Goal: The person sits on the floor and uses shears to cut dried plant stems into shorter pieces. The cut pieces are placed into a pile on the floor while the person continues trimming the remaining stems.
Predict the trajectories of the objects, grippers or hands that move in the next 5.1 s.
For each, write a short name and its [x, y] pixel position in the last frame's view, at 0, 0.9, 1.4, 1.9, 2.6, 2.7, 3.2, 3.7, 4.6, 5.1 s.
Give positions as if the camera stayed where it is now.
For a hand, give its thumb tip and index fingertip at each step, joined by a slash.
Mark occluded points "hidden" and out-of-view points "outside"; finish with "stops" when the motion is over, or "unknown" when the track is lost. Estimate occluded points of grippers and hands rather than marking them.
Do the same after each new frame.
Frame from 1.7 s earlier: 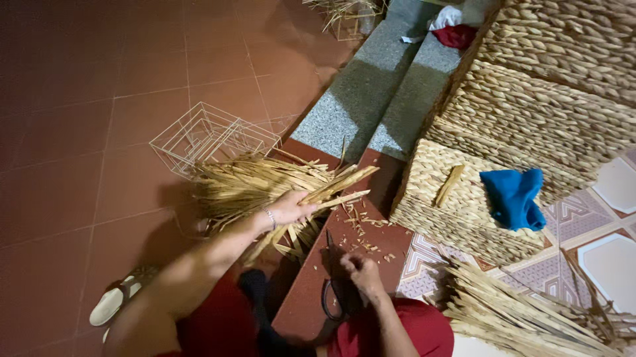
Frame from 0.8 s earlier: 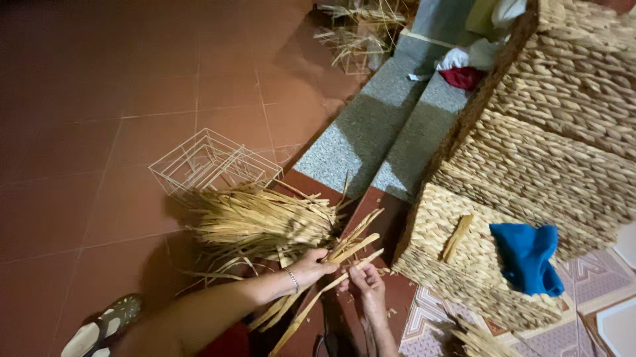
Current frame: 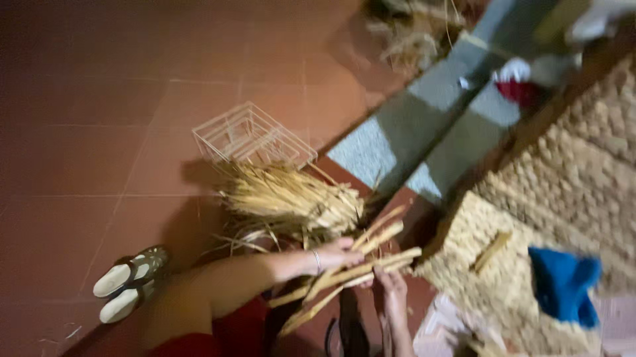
large black shears: [346, 325] [346, 325] [346, 325] [346, 325] [346, 325] [346, 325] [345, 314] [377, 288] [395, 288] [394, 289]
handful of dried plant stems: [340, 270] [360, 268] [358, 271] [353, 272] [340, 257] [335, 253] [322, 244] [329, 247] [344, 264] [345, 262]
left hand: [362, 256]/[361, 260] [370, 261]/[375, 267] [363, 273]/[364, 277] [368, 277]/[366, 277] [357, 260]/[357, 256] [355, 252]/[352, 250] [343, 237]/[342, 238] [349, 239]/[346, 243] [368, 264]/[363, 264] [368, 262]/[362, 261]
right hand: [378, 267]/[374, 265] [377, 265]/[376, 259] [393, 265]/[391, 258] [386, 266]/[399, 251] [379, 276]/[379, 273] [348, 306]/[361, 295] [342, 330]/[361, 314] [375, 296]/[370, 288] [400, 300]/[381, 279] [399, 298]/[379, 286]

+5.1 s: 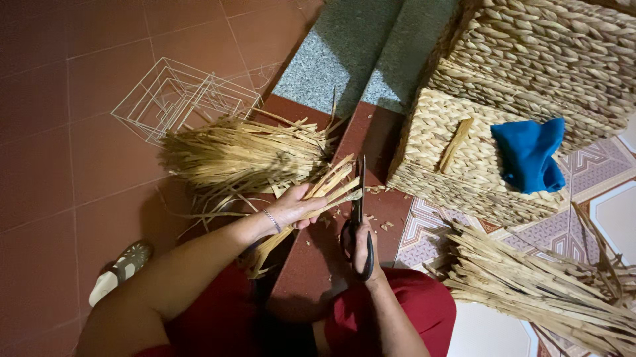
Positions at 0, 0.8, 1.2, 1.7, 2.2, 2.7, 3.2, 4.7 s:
left hand: [327, 201]/[323, 200] [319, 191]/[320, 191] [319, 191]/[311, 174] [327, 204]/[323, 199] [336, 207]/[331, 204] [330, 200]/[326, 199] [333, 205]/[329, 205] [323, 201]/[321, 198]

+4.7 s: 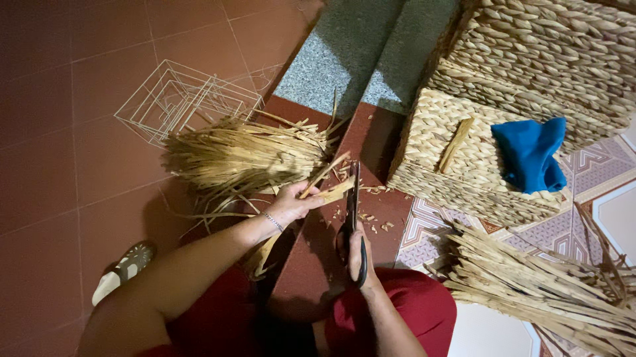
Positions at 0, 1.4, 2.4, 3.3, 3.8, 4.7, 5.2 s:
right hand: [359, 230]/[342, 220] [383, 227]/[349, 212] [357, 232]/[342, 226] [362, 229]/[343, 228] [366, 230]/[342, 225] [357, 232]/[347, 218] [359, 231]/[342, 225]

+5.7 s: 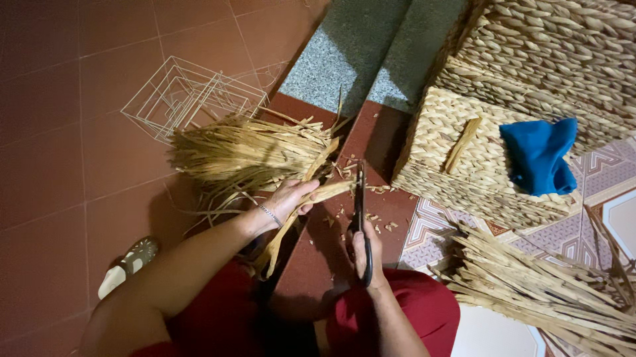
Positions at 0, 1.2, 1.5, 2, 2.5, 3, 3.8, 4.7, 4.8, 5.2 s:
large black shears: [361, 223] [359, 224] [358, 223] [357, 224] [357, 225] [359, 225] [355, 226] [360, 225] [384, 225] [369, 219]
left hand: [317, 182]/[313, 196] [328, 195]/[325, 193] [325, 192]/[321, 191] [329, 196]/[326, 194] [332, 196]/[327, 194] [331, 199]/[325, 198] [325, 192]/[321, 192] [332, 201]/[328, 199] [330, 211]/[324, 209] [316, 189]/[316, 186]
right hand: [359, 232]/[355, 218] [361, 234]/[354, 214] [362, 233]/[349, 219] [360, 233]/[347, 224] [362, 233]/[346, 228] [366, 234]/[348, 227] [364, 236]/[343, 228] [378, 229]/[349, 229] [402, 222]/[370, 218] [369, 222]/[360, 215]

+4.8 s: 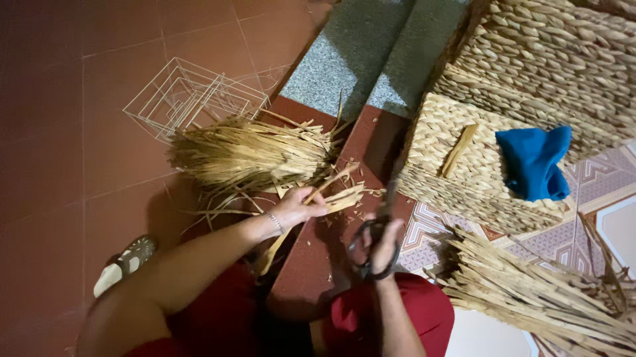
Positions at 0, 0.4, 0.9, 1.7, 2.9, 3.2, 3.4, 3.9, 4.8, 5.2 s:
large black shears: [381, 226] [366, 220] [361, 224] [342, 233] [375, 228] [394, 226] [401, 225] [394, 220] [362, 226] [360, 227]
handful of dried plant stems: [304, 210] [295, 196] [296, 201] [305, 198] [309, 208] [318, 226] [327, 227] [322, 210] [312, 204] [311, 202]
left hand: [327, 212]/[321, 210] [314, 189]/[315, 186] [320, 195]/[319, 191] [333, 199]/[322, 194] [332, 195]/[335, 201] [347, 234]/[342, 227] [354, 236]/[347, 231] [343, 206]/[340, 205] [335, 194]/[333, 195] [333, 193]/[330, 194]
right hand: [398, 223]/[367, 220] [366, 223]/[358, 217] [372, 239]/[350, 216] [379, 239]/[321, 231] [367, 241]/[363, 218] [368, 233]/[383, 215] [371, 233]/[388, 215] [388, 225]/[381, 213] [368, 238]/[352, 227] [369, 240]/[349, 225]

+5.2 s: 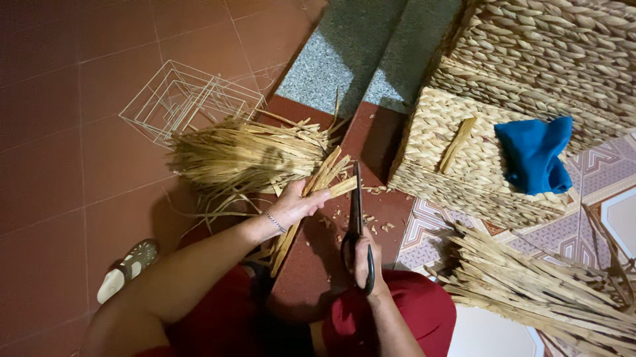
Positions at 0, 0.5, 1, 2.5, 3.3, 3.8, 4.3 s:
large black shears: [357, 227] [356, 228] [362, 223] [357, 216] [362, 212] [364, 214] [370, 217]
handful of dried plant stems: hidden hidden hidden hidden [293, 176] [292, 168] [299, 192]
left hand: [328, 193]/[326, 195] [327, 197]/[320, 197] [323, 184]/[321, 197] [236, 143]/[240, 136] [289, 167]/[293, 159] [307, 161]/[306, 157] [318, 190]/[314, 191]
right hand: [365, 240]/[346, 225] [366, 237]/[347, 222] [367, 230]/[351, 227] [360, 217]/[350, 226] [365, 211]/[354, 211] [370, 216]/[355, 224] [369, 225]/[359, 216]

